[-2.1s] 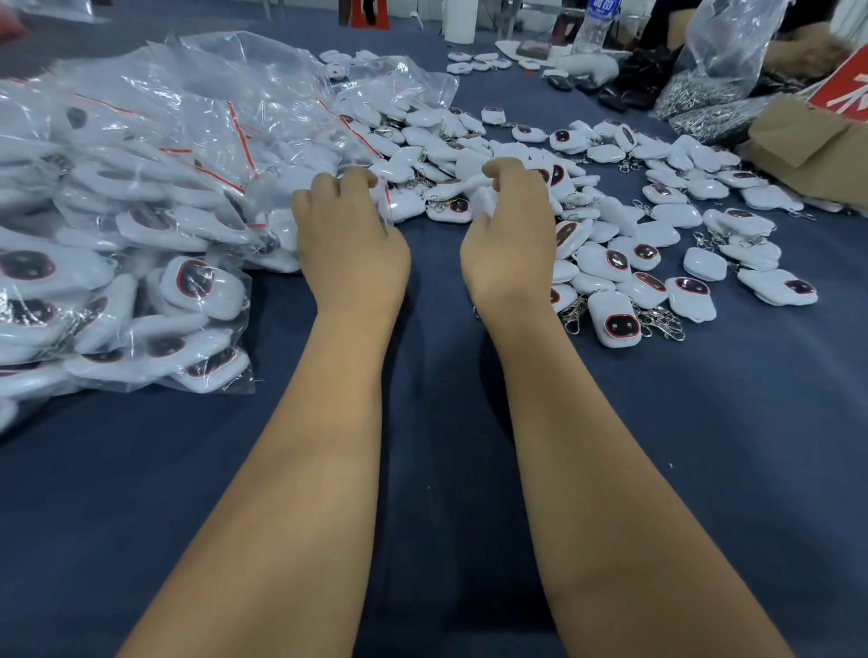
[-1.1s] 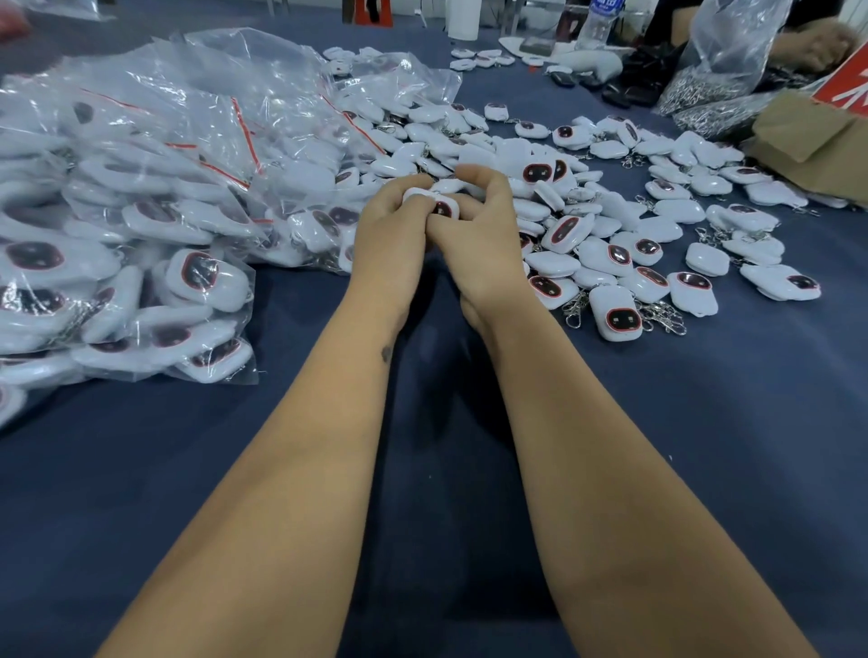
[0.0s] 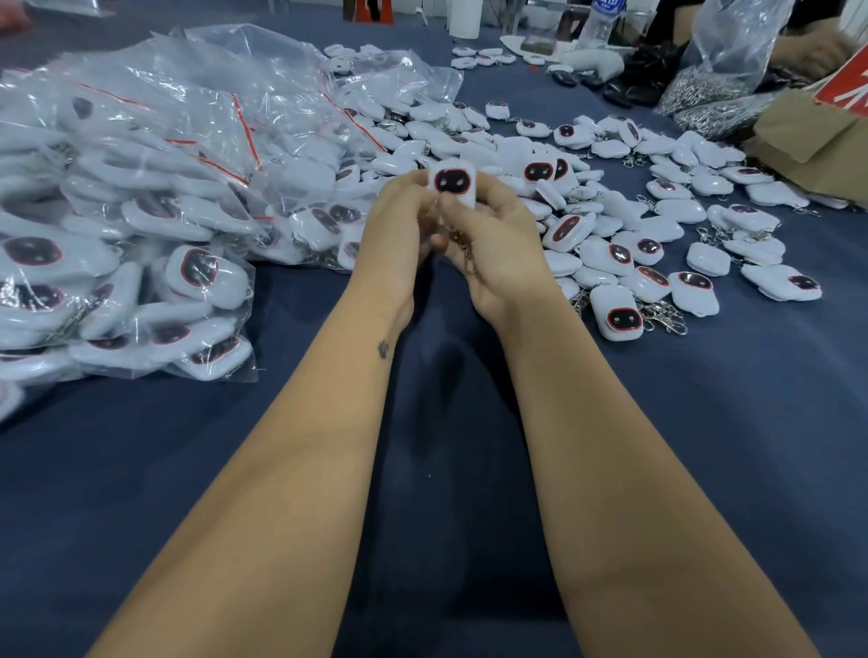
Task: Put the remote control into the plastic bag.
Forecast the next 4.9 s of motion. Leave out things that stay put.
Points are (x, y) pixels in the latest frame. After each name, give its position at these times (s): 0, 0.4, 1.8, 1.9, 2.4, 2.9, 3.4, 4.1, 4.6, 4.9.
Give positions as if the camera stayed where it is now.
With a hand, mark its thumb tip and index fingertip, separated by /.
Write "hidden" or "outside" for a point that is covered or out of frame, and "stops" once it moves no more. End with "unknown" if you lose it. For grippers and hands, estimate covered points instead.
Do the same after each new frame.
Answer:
white keychain remote control: (452, 187) (438, 201) (443, 211) (438, 213) (462, 194) (470, 172) (397, 195) (355, 238) stops
white keychain remote control: hidden hidden hidden hidden hidden hidden (510, 264) (490, 240) (475, 222) (457, 195)
left hand: (440, 206)/(445, 179) (426, 205)/(437, 171) (432, 207)/(456, 189) (428, 208)/(450, 191) (450, 204)/(478, 181) (389, 216)/(368, 203) (376, 163)/(391, 161) (493, 198)/(511, 175) (446, 220)/(456, 185) (439, 217)/(463, 196)
right hand: (440, 204)/(442, 184) (432, 236)/(418, 205) (443, 209)/(426, 201) (443, 207)/(424, 203) (456, 207)/(456, 205) (457, 187)/(471, 184) (391, 216)/(382, 219) (483, 233)/(498, 221) (475, 224)/(469, 196) (453, 205)/(454, 175)

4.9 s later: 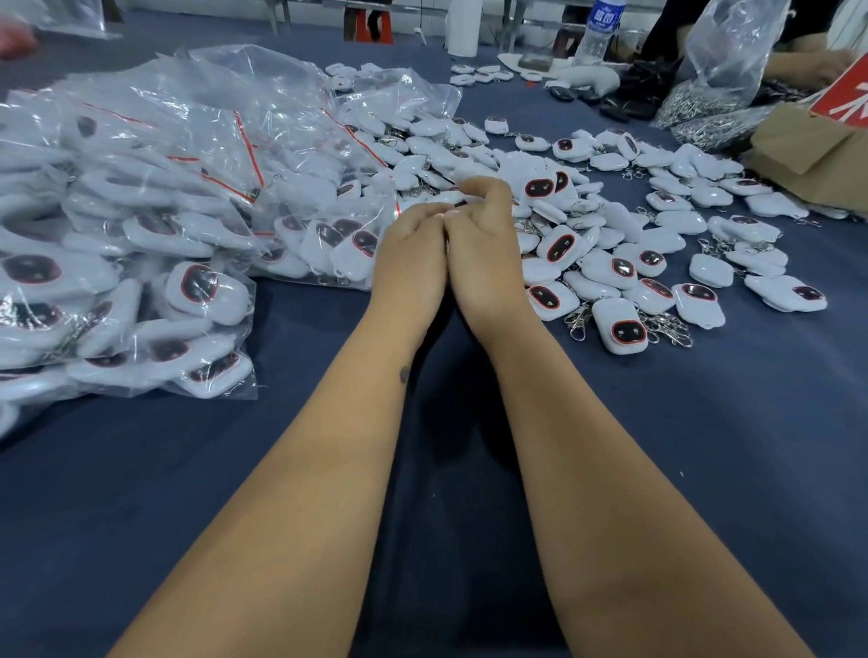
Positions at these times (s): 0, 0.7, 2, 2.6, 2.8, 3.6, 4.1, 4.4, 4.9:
white keychain remote control: (458, 209) (455, 208) (436, 207) (440, 224) (440, 225) (458, 220) (454, 205) (441, 201) hidden
left hand: (441, 230)/(464, 210) (448, 227)/(472, 219) (438, 209)/(445, 191) (430, 218)/(454, 193) (435, 224)/(457, 197) (453, 222)/(470, 197) (396, 220)/(360, 191) (364, 205)/(370, 205) (381, 196)/(389, 190)
right hand: (454, 219)/(455, 189) (471, 229)/(463, 181) (436, 230)/(425, 206) (442, 219)/(422, 210) (448, 219)/(422, 207) (470, 227)/(448, 212) (447, 214)/(456, 200) (439, 208)/(448, 194) (401, 249)/(410, 274)

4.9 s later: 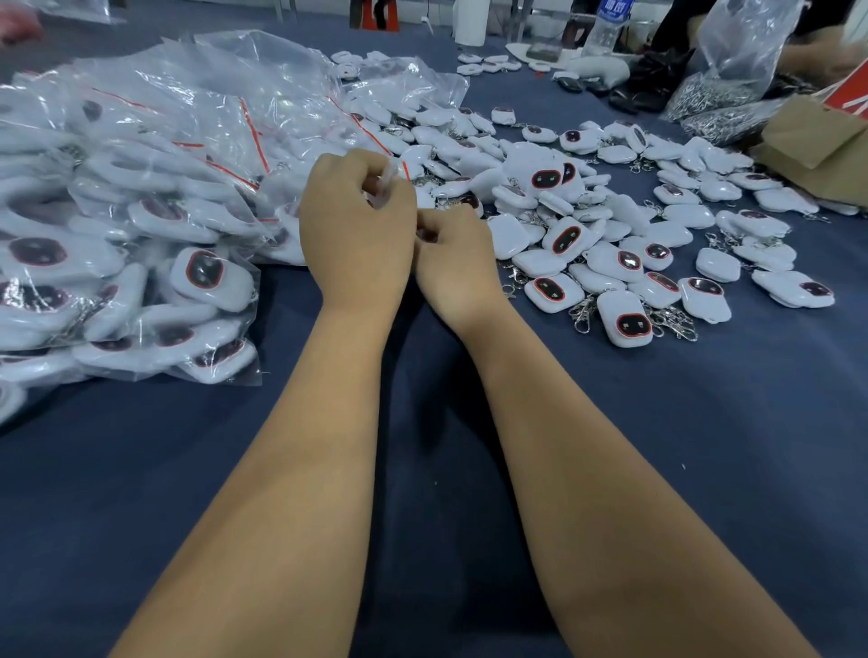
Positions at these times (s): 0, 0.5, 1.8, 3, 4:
white keychain remote control: (507, 236) (507, 236) (465, 214) (441, 199) (454, 210)
left hand: (387, 184)/(394, 178) (397, 170)/(396, 163) (472, 238)/(499, 193) (433, 202)/(449, 161) (445, 210)/(469, 166)
right hand: (405, 238)/(414, 264) (410, 253)/(390, 253) (484, 176)/(477, 195) (441, 228)/(427, 222) (455, 203)/(443, 209)

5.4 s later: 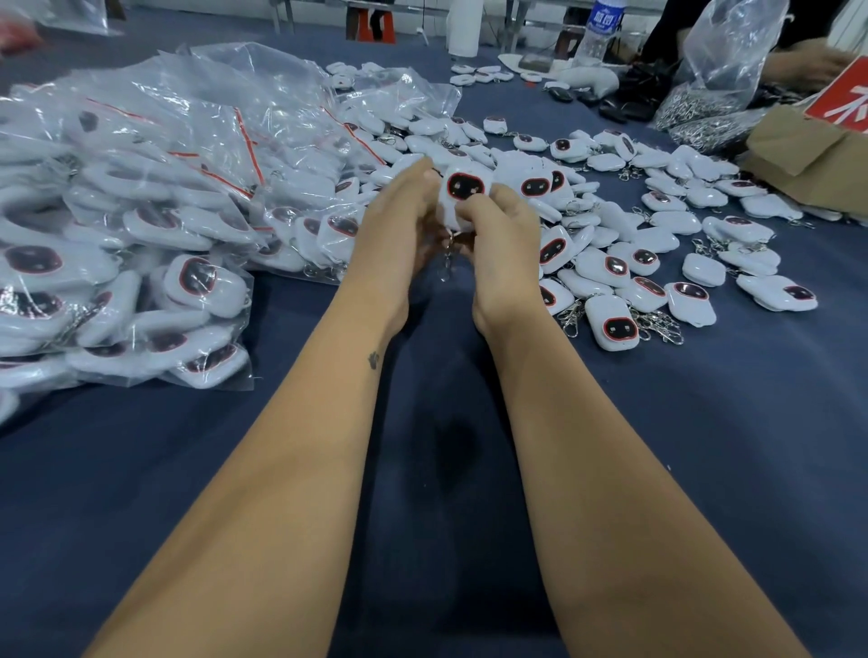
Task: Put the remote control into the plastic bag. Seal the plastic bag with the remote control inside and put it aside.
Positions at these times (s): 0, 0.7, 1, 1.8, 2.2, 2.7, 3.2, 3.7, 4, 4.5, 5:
white keychain remote control: (464, 197) (425, 219) hidden hidden hidden hidden hidden hidden hidden hidden hidden
clear zip bag with red seal: (317, 233) (330, 229) (337, 224) (365, 213) (478, 218) (447, 260) (450, 260) (448, 268) stops
left hand: (430, 180)/(443, 165) (372, 204)/(377, 203) (414, 189)/(416, 189) (394, 154)/(420, 169) (406, 171)/(427, 199) (401, 185)/(421, 190) (404, 182)/(432, 198) (393, 185)/(394, 197) (391, 188)/(391, 192) (383, 182)/(391, 189) (379, 188)/(384, 191)
right hand: (456, 215)/(464, 221) (415, 226)/(427, 215) (416, 224)/(420, 211) (431, 223)/(407, 213) (516, 171)/(513, 164) (447, 214)/(439, 194) (515, 177)/(503, 183) (495, 189)/(498, 193) (494, 193)/(500, 195) (475, 190)/(470, 197) (477, 191)/(470, 204)

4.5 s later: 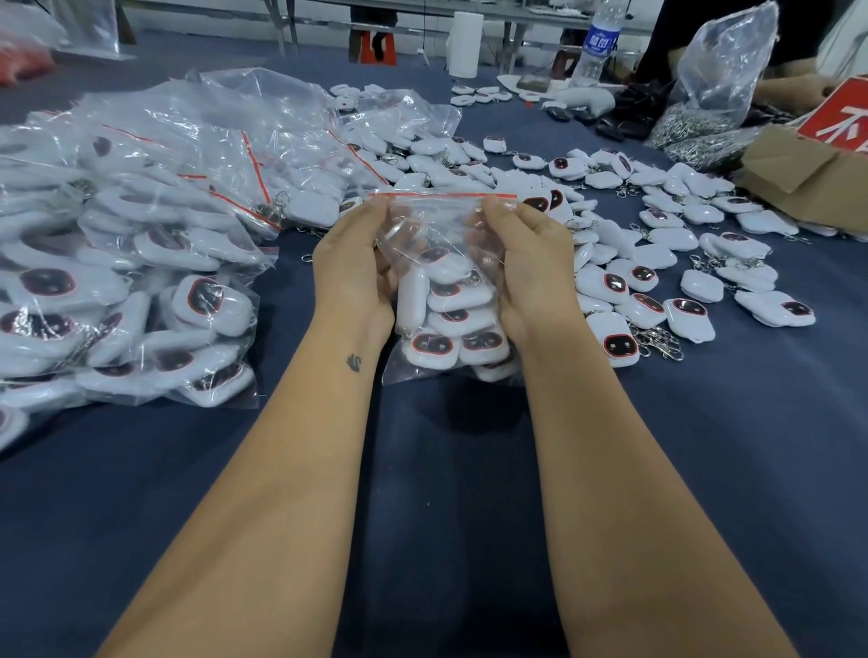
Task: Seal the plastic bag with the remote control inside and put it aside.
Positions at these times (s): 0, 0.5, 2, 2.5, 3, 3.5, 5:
left hand: (387, 202)/(394, 209) (382, 208)/(387, 212) (427, 219)/(433, 224) (411, 215)/(419, 216) (402, 211)/(412, 209) (410, 211)/(423, 209) (438, 220)/(443, 222)
right hand: (476, 210)/(472, 217) (478, 211)/(471, 224) (448, 225)/(457, 214) (460, 222)/(457, 222) (461, 230)/(455, 226) (452, 224)/(453, 229) (441, 226)/(440, 234)

